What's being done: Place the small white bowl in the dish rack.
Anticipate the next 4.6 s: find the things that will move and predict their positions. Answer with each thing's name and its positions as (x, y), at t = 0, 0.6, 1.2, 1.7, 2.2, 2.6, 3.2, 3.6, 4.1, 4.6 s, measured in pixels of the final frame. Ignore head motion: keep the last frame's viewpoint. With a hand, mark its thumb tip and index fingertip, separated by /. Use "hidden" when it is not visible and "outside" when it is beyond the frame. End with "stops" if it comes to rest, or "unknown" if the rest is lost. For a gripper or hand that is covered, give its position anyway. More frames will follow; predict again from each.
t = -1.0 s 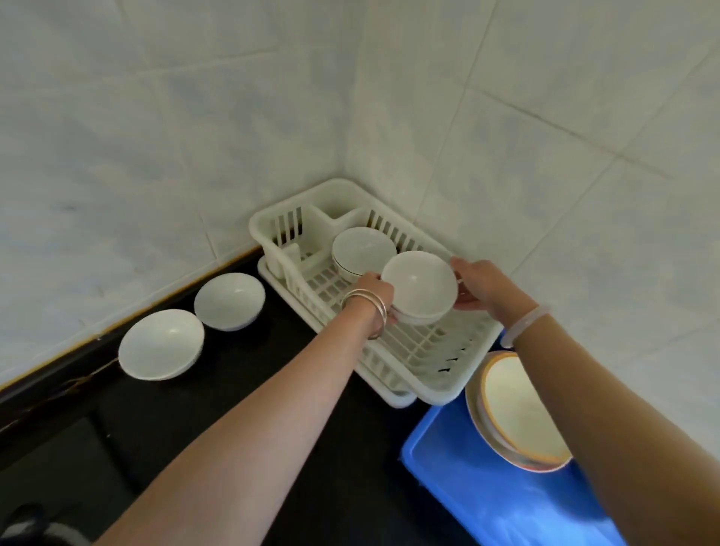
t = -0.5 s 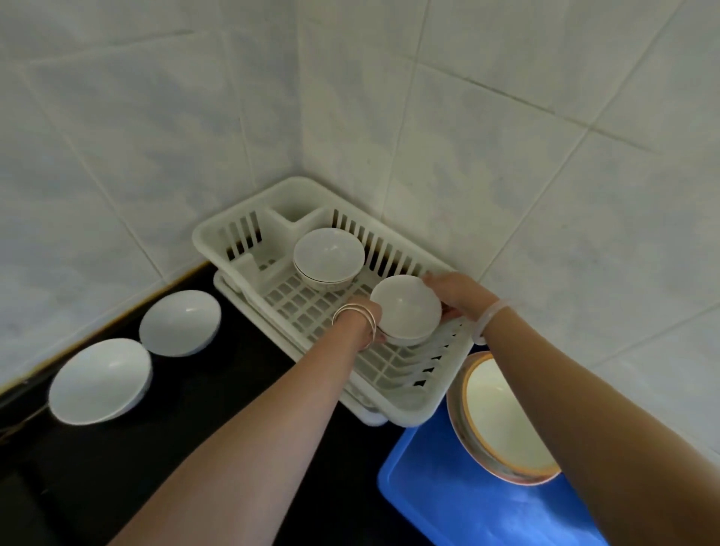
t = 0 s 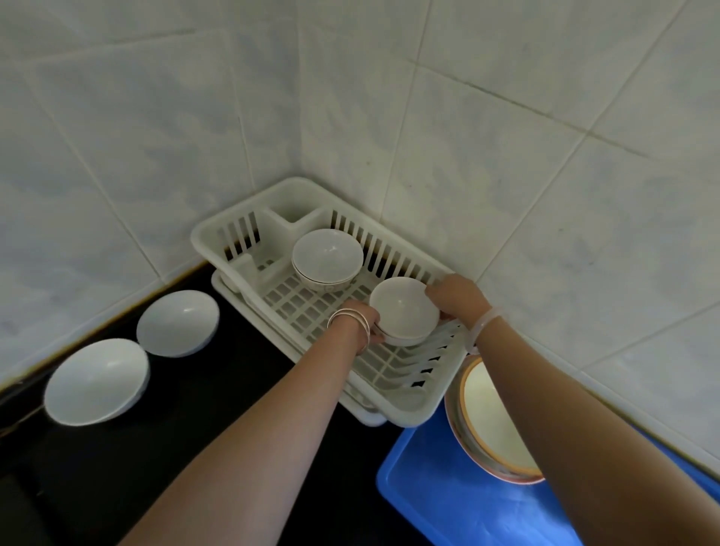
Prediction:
wider shallow white bowl: (97, 382) (97, 382) (97, 382) (104, 380) (93, 397) (109, 400) (107, 401) (207, 323) (330, 315) (334, 331)
small shallow white bowl: (178, 323) (178, 323) (178, 323) (176, 314) (103, 365) (94, 375) (102, 373) (195, 291) (327, 292) (332, 312)
left hand: (379, 322)/(376, 312) (271, 323)/(268, 303) (80, 417)/(33, 398) (86, 417)/(64, 396) (36, 407)/(66, 398) (60, 407)/(64, 397) (59, 405)/(59, 388) (143, 314)/(153, 288) (290, 294)/(302, 280) (298, 305)/(311, 298)
right hand: (428, 287)/(432, 308) (325, 289)/(315, 303) (200, 336)/(203, 355) (201, 331)/(208, 324) (142, 354)/(148, 354) (138, 361)/(144, 367) (117, 350)/(137, 345) (230, 267)/(233, 277) (358, 293)/(359, 302) (359, 318)/(355, 330)

